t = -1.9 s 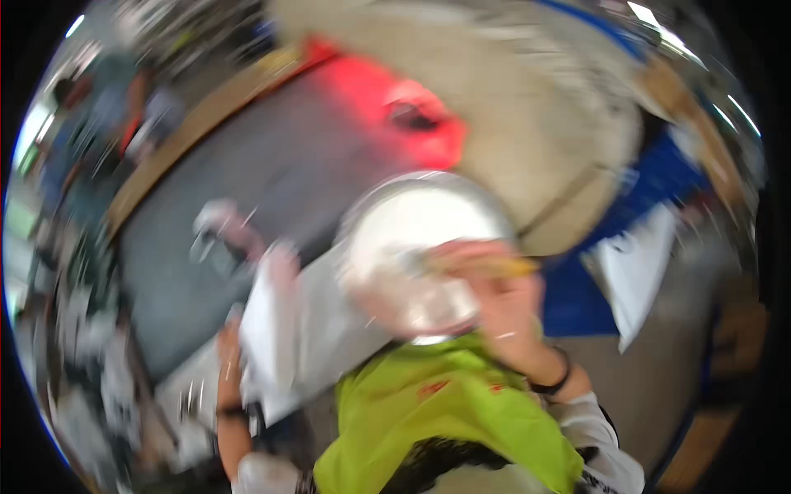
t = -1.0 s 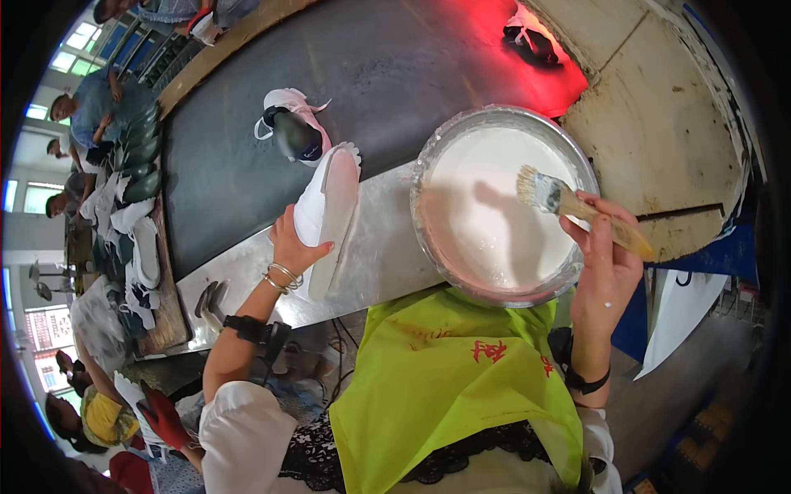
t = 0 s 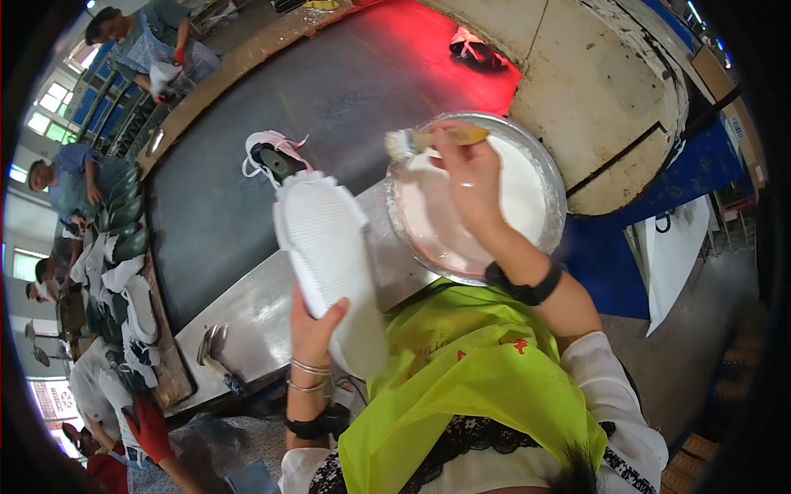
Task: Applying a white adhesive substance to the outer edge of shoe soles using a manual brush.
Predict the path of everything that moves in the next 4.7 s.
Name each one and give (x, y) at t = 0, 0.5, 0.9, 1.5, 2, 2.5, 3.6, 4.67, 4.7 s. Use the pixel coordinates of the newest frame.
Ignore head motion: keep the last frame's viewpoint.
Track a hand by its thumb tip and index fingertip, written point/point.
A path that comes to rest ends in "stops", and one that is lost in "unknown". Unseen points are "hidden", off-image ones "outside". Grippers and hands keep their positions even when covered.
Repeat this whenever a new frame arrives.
wooden-handled glue brush: (435, 138) (480, 173) (488, 152) (400, 180) (429, 171) (405, 215) (388, 155) (454, 179) (457, 183)
white sneaker on green last: (331, 269) (312, 282) (312, 280) (375, 259) (377, 256) (375, 254) (370, 252) (329, 268) (329, 267)
left hand: (347, 304)/(321, 273) (321, 306)/(270, 275) (320, 298)/(287, 280) (379, 288)/(358, 265) (384, 285)/(360, 253) (381, 281)/(361, 258) (376, 289)/(331, 253) (339, 302)/(342, 284) (336, 300)/(340, 282)
right hand: (442, 133)/(438, 129) (475, 173)/(474, 172) (485, 150)/(483, 152) (397, 190)/(388, 176) (422, 169)/(418, 164) (397, 205)/(399, 199) (376, 153)/(380, 154) (461, 176)/(460, 173) (461, 182)/(462, 178)

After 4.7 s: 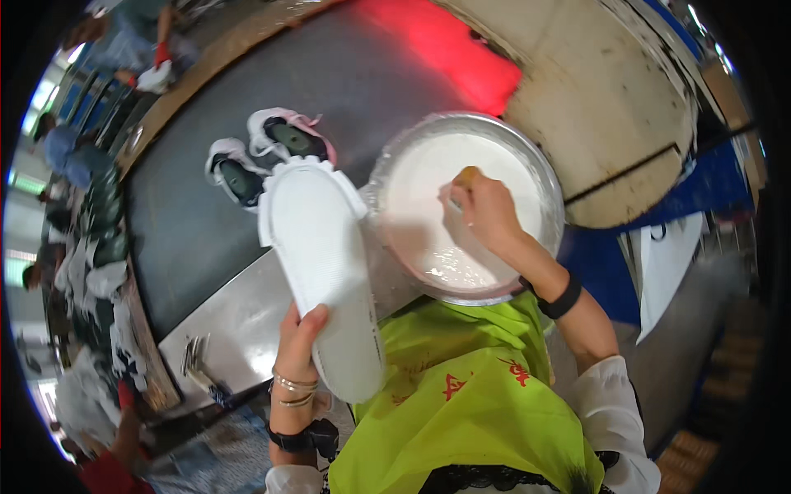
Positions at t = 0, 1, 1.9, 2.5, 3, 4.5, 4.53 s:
wooden-handled glue brush: (462, 186) (420, 140) (380, 192) (359, 227) (401, 243) (504, 203) (504, 201)
white sneaker on green last: (324, 274) (346, 262) (313, 303) (311, 299) (311, 237) (435, 51) (435, 51)
white sneaker on green last: (292, 137) (292, 137) (292, 137) (292, 137) (292, 137) (292, 137) (191, 217)
left hand: (333, 312)/(335, 289) (344, 302)/(339, 272) (306, 343)/(336, 312) (316, 345)/(318, 307) (306, 256)/(294, 235) (241, 202)/(224, 195) (232, 201)/(210, 197)
right hand: (466, 186)/(467, 181) (437, 142)/(430, 140) (394, 157)/(377, 160) (359, 228)/(350, 220) (410, 249)/(404, 240) (522, 194)/(515, 187) (520, 191)/(513, 185)

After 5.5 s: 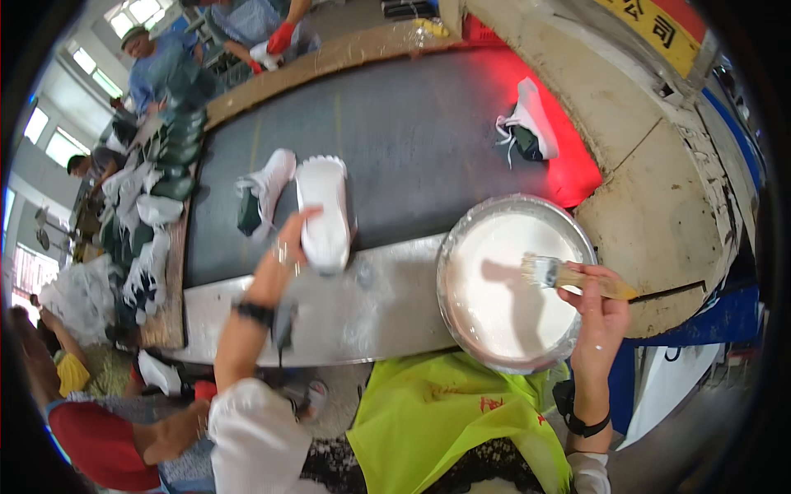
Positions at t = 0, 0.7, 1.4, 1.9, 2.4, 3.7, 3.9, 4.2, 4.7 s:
wooden-handled glue brush: (577, 279) (468, 174) (520, 255) (488, 228) (504, 233) (497, 201) (488, 254) (519, 255) (517, 259)
white sneaker on green last: (324, 212) (399, 299) (387, 287) (422, 292) (422, 285) (409, 283) (397, 287) (392, 290) (444, 283)
left hand: (319, 212)/(334, 219) (394, 347)/(375, 296) (361, 329)/(361, 304) (405, 335)/(397, 291) (410, 333)/(392, 280) (393, 336)/(368, 279) (385, 335)/(372, 286) (368, 326)/(374, 295) (404, 326)/(396, 283)
right hand: (587, 274)/(579, 264) (474, 169)/(474, 165) (523, 252)/(523, 250) (487, 234)/(484, 225) (500, 233)/(496, 230) (500, 196)/(494, 197) (492, 244)/(490, 241) (513, 256)/(520, 254) (515, 258)/(515, 248)

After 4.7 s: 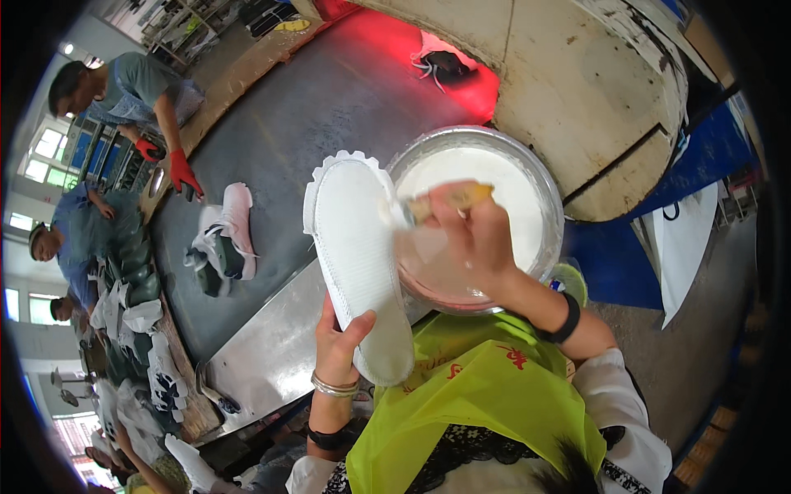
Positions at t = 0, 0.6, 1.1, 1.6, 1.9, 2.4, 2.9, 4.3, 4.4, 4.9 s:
wooden-handled glue brush: (439, 203) (387, 203) (381, 235) (353, 179) (433, 193) (559, 180) (569, 172) (478, 203) (483, 214) (484, 214)
white sneaker on green last: (360, 266) (368, 263) (339, 276) (306, 292) (289, 204) (416, 67) (388, 68) (404, 64) stops
white sneaker on green last: (235, 231) (235, 231) (235, 231) (235, 231) (235, 231) (235, 231) (235, 231) (243, 217) (245, 210) (251, 218)
left hand: (371, 316)/(351, 278) (376, 314)/(346, 274) (355, 324)/(333, 286) (316, 332)/(322, 302) (294, 217)/(304, 208) (443, 57)/(443, 68) (296, 144)/(289, 143) (262, 226)/(219, 214) (260, 231)/(211, 213) (247, 216)/(210, 228)
right hand: (434, 203)/(433, 193) (385, 200)/(382, 194) (387, 224)/(386, 212) (363, 176)/(356, 171) (435, 188)/(429, 183) (570, 175)/(565, 174) (554, 176)/(541, 169) (496, 193)/(488, 188) (499, 204)/(491, 199) (499, 204)/(494, 198)

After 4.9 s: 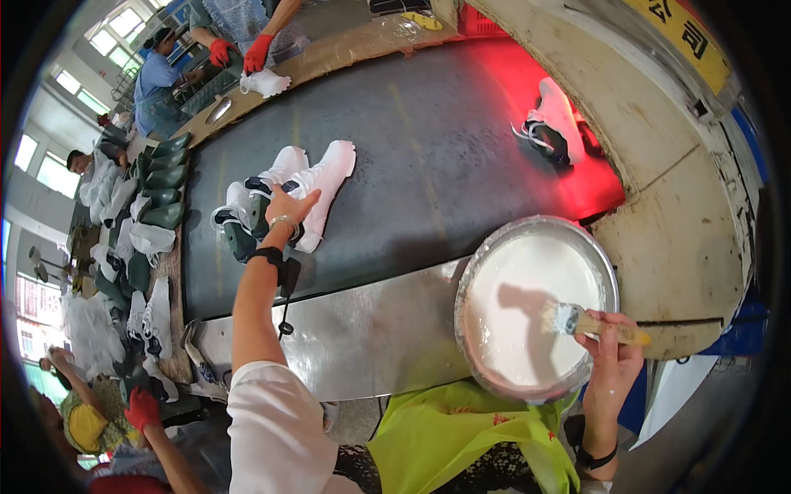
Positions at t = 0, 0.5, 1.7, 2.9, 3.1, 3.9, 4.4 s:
wooden-handled glue brush: (596, 326) (573, 312) (535, 263) (516, 272) (502, 306) (518, 298) (480, 366)
white sneaker on green last: (319, 194) (339, 297) (446, 345) (428, 348) (424, 346) (424, 352) (419, 359)
left hand: (319, 192)/(269, 184) (321, 301)/(365, 290) (386, 341)/(422, 331) (376, 341)/(403, 332) (374, 341)/(397, 333) (365, 341)/(391, 325) (364, 346)/(388, 335)
right hand: (613, 325)/(608, 315) (576, 304)/(571, 300) (531, 267)/(522, 263) (526, 262)/(517, 260) (512, 292)/(497, 298) (505, 309)/(505, 294) (482, 366)/(477, 361)

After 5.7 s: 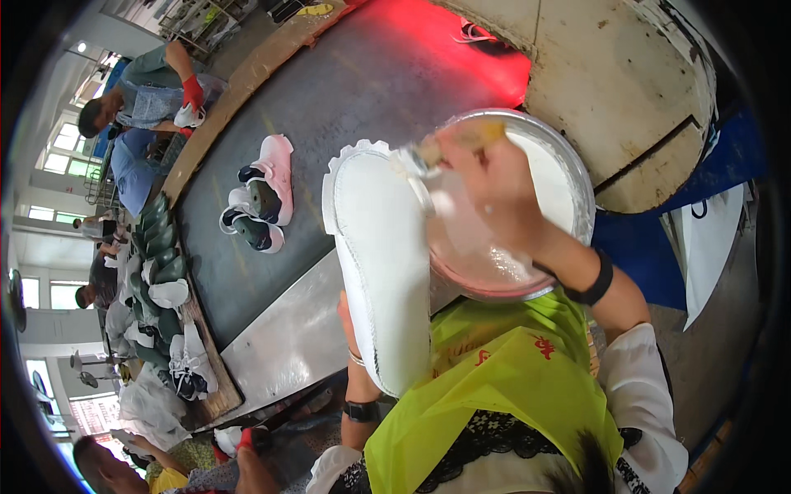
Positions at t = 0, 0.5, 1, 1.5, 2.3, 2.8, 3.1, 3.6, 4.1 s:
wooden-handled glue brush: (447, 146) (437, 193) (453, 165) (561, 184) (543, 189) (526, 204) (521, 211) (480, 198) (445, 167)
white sneaker on green last: (381, 266) (378, 264) (369, 231) (439, 49) (460, 45) stops
white sneaker on green last: (269, 179) (269, 179) (269, 179) (269, 179) (278, 173) (289, 174) (308, 254) (351, 304) (382, 277)
left hand: (349, 286)/(379, 269) (335, 284)/(362, 264) (326, 245)/(351, 230) (427, 42)/(427, 57) (293, 161)/(271, 167) (294, 161)/(278, 171) (303, 264)/(331, 245) (365, 313)/(386, 299) (365, 280)/(388, 270)
right hand: (447, 163)/(449, 144) (428, 198)/(420, 192) (448, 156)/(446, 161) (574, 176)/(571, 177) (556, 174)/(551, 169) (542, 193)/(536, 186) (528, 201)/(523, 197) (476, 200)/(482, 192) (445, 172)/(437, 163)

